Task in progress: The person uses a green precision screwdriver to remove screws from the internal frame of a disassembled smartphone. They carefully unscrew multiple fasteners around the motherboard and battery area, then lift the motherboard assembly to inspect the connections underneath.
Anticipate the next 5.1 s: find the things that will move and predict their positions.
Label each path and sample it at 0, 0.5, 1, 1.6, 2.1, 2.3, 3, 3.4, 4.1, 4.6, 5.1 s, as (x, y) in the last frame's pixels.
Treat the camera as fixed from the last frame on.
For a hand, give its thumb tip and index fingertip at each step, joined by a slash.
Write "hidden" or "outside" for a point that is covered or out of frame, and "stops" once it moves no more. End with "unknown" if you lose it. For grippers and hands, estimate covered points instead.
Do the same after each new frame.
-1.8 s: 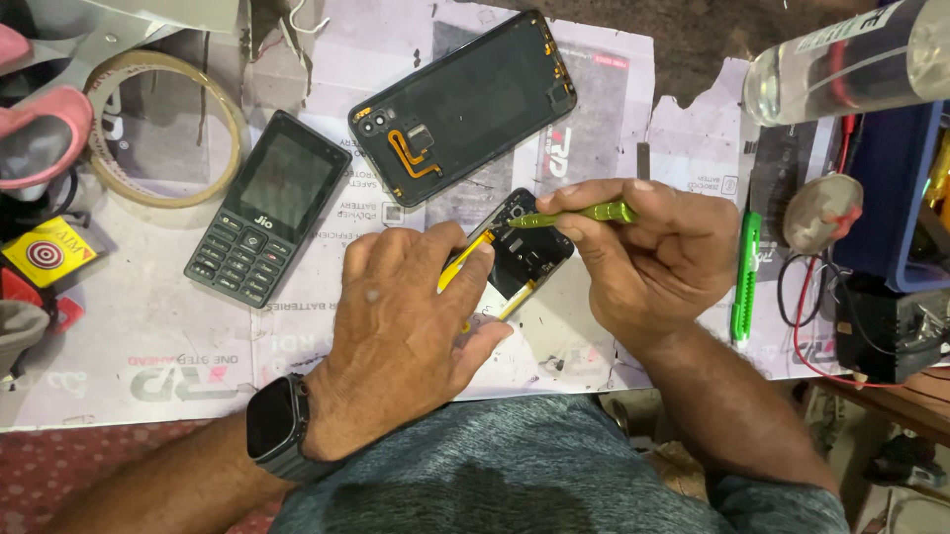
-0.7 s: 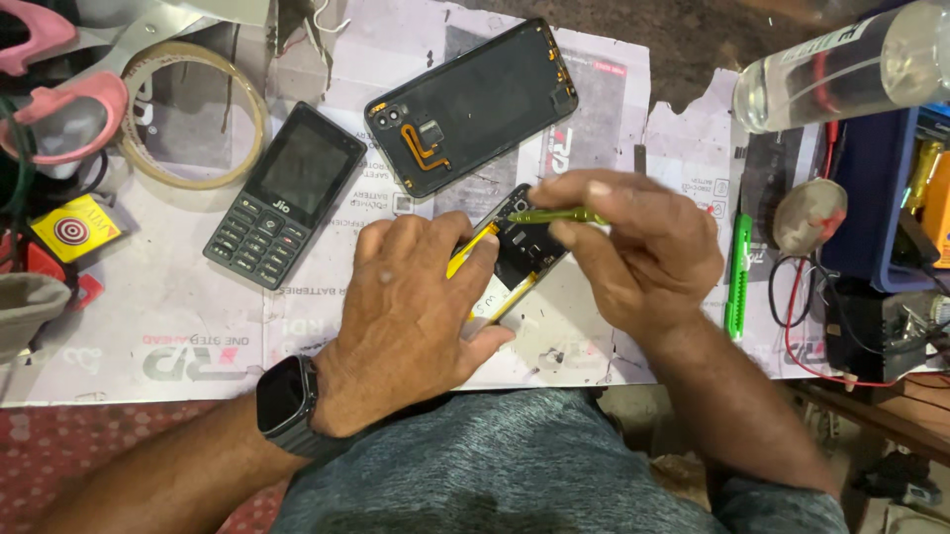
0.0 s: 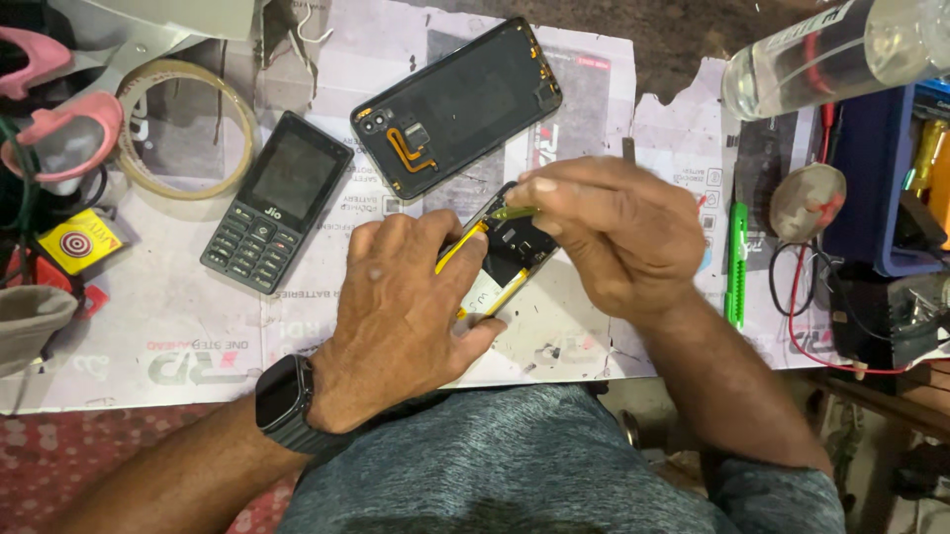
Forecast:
right hand: (525, 230)/(534, 197) (531, 211)/(536, 187) (531, 216)/(534, 186) (529, 218)/(530, 189) (528, 216)/(532, 189) (529, 213)/(531, 190) (527, 219)/(528, 194) (528, 220)/(533, 192) (530, 221)/(540, 185) (529, 227)/(533, 191) (529, 229)/(537, 197)

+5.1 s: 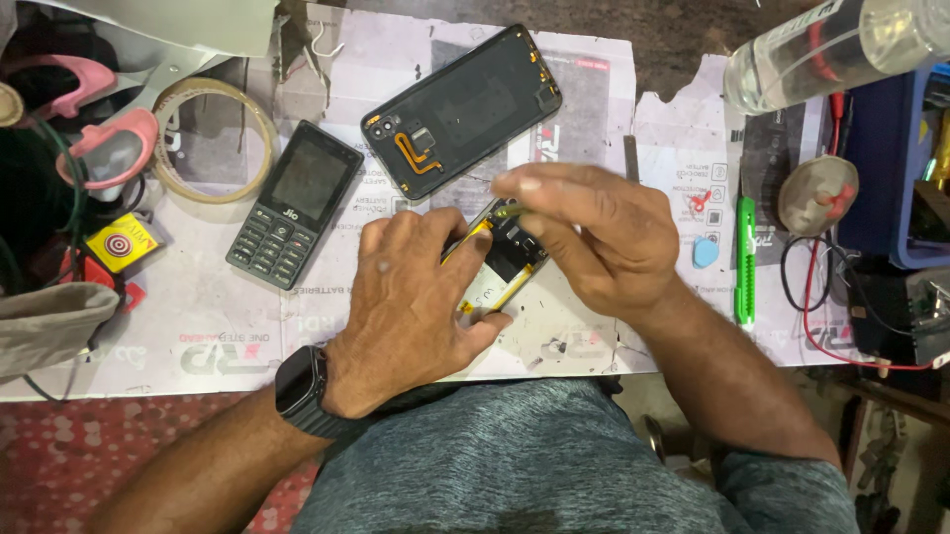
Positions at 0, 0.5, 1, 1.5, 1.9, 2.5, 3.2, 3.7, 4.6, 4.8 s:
green precision screwdriver: (508, 211) (521, 203) (548, 188) (584, 180) (601, 177) (737, 357) hidden hidden (727, 376) (725, 435)
bunch of metal keys: hidden hidden hidden hidden hidden hidden hidden hidden (685, 362) (641, 443)
left hand: (505, 319)/(489, 238) (502, 323)/(488, 239) (483, 263)/(466, 209) (457, 198)/(448, 205) (390, 205)/(372, 135) (463, 288)/(440, 250) (436, 288)/(405, 244) (417, 304)/(391, 268) (393, 341)/(368, 309) (551, 502)/(519, 415)
right hand: (523, 226)/(526, 193) (538, 203)/(544, 175) (560, 191)/(578, 151) (593, 181)/(632, 139) (609, 168)/(653, 122) (717, 346)/(745, 336) (562, 256)/(567, 229) (582, 261)/(578, 237) (669, 367)/(680, 355) (639, 443)/(653, 419)

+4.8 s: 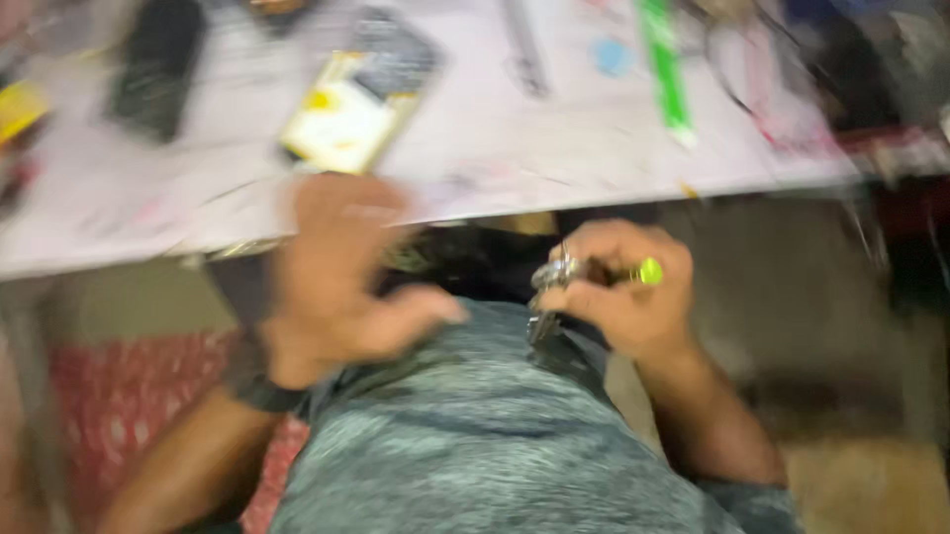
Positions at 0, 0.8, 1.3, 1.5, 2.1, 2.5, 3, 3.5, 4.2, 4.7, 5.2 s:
green precision screwdriver: (638, 273) (322, 338) (415, 315) (405, 305) (407, 303) (419, 303) (425, 328) (442, 298) (656, 119) (624, 48) (636, 62)
opened smartphone with yellow-edged battery: (361, 92) (361, 92) (361, 92) (361, 92) (361, 92) (361, 92) (361, 92) (361, 92) (468, 108) (492, 106) (497, 95)
bunch of metal keys: (552, 285) outside outside outside outside hidden hidden hidden hidden hidden hidden
left hand: (440, 315)/(404, 212) outside outside outside outside outside outside (252, 339)/(227, 329) (448, 158)/(426, 103) (485, 185)/(471, 95) (481, 176)/(470, 88)
right hand: (551, 285)/(565, 258) (302, 360)/(309, 357) (384, 305)/(382, 307) (381, 299)/(378, 303) (387, 297)/(384, 303) (399, 299)/(395, 304) (413, 328)/(410, 326) (447, 318)/(432, 308) (653, 125)/(670, 79) (624, 62)/outside (646, 66)/outside

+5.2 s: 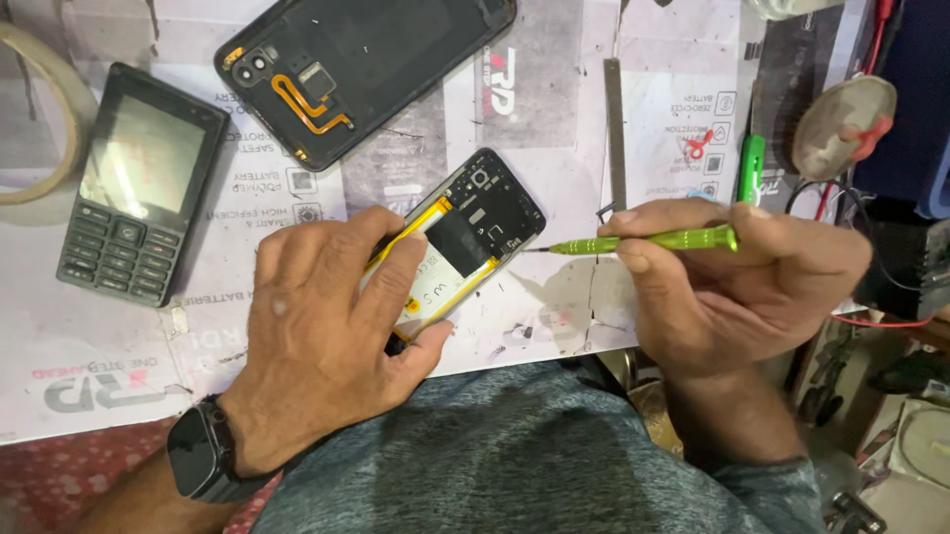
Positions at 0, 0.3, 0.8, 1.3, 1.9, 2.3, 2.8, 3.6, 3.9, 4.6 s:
green precision screwdriver: (635, 243) (626, 249) (613, 253) (599, 256) (610, 265) (614, 286) (675, 296) (599, 264) (620, 231) (620, 230)
opened smartphone with yellow-edged battery: (453, 252) (454, 247) (452, 248) (448, 245) (443, 247) (450, 293) (450, 293) (437, 246) (443, 232) (442, 231)
left hand: (438, 327)/(416, 240) (437, 326)/(415, 236) (432, 320)/(412, 235) (431, 325)/(410, 236) (432, 326)/(410, 232) (486, 318)/(469, 265) (400, 157)/(424, 142) (432, 333)/(413, 212) (434, 319)/(446, 217) (431, 322)/(438, 222)
right hand: (643, 237)/(752, 206) (634, 244)/(732, 221) (625, 256)/(727, 227) (611, 260)/(706, 238) (630, 261)/(732, 243) (630, 273)/(754, 259) (699, 287)/(821, 300) (599, 261)/(718, 249) (617, 237)/(731, 229) (623, 231)/(741, 209)

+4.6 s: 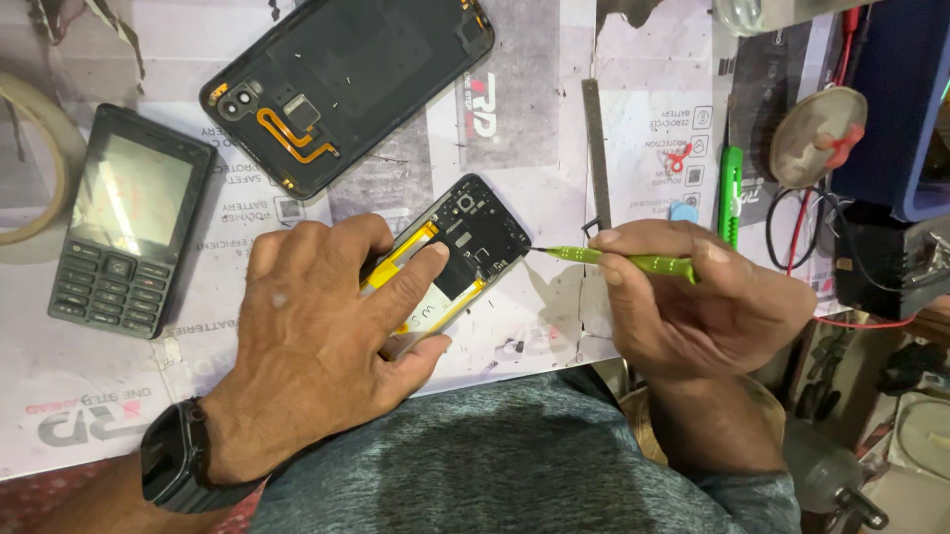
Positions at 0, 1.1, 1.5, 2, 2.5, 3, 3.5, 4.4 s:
green precision screwdriver: (612, 260) (560, 282) (567, 306) (559, 303) (552, 300) (545, 297) (552, 287) (550, 275)
opened smartphone with yellow-edged battery: (442, 267) (447, 275) (440, 289) (449, 290) (451, 288) (441, 292) (437, 279) (432, 277)
right hand: (615, 258)/(722, 240) (593, 318)/(604, 318) (561, 324)/(594, 317) (583, 322)/(590, 323) (572, 331)/(580, 323) (575, 303)/(573, 304) (558, 303)/(572, 297) (563, 282)/(582, 283)

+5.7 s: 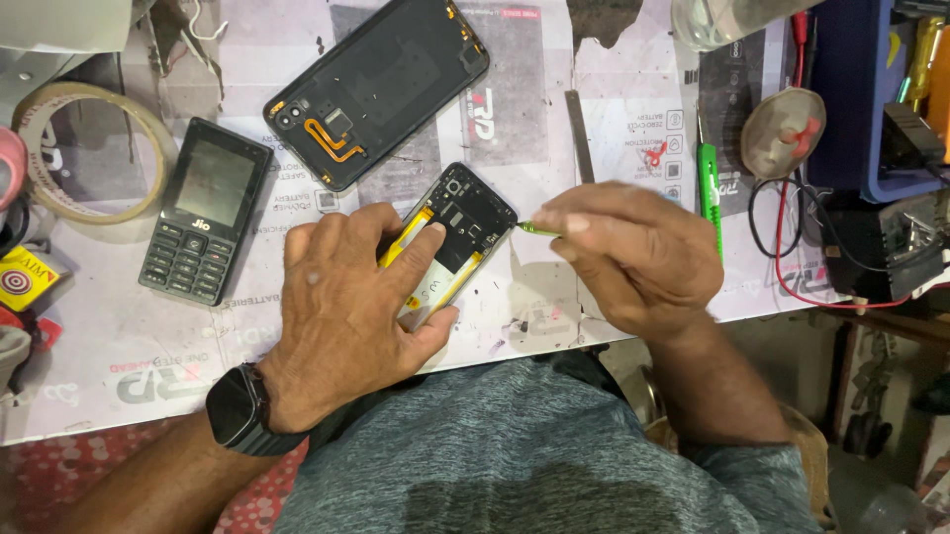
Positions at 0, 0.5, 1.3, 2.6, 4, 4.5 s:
green precision screwdriver: (546, 230) (553, 224) (565, 215) (546, 198) (498, 205) (493, 201)
left hand: (449, 318)/(437, 231) (447, 318)/(433, 233) (453, 274)/(442, 219) (455, 311)/(445, 225) stops
right hand: (552, 242)/(568, 217) (547, 240)/(558, 217) (589, 218)/(610, 188) (557, 205)/(606, 161) (500, 231)/(519, 199) (495, 227)/(509, 188)

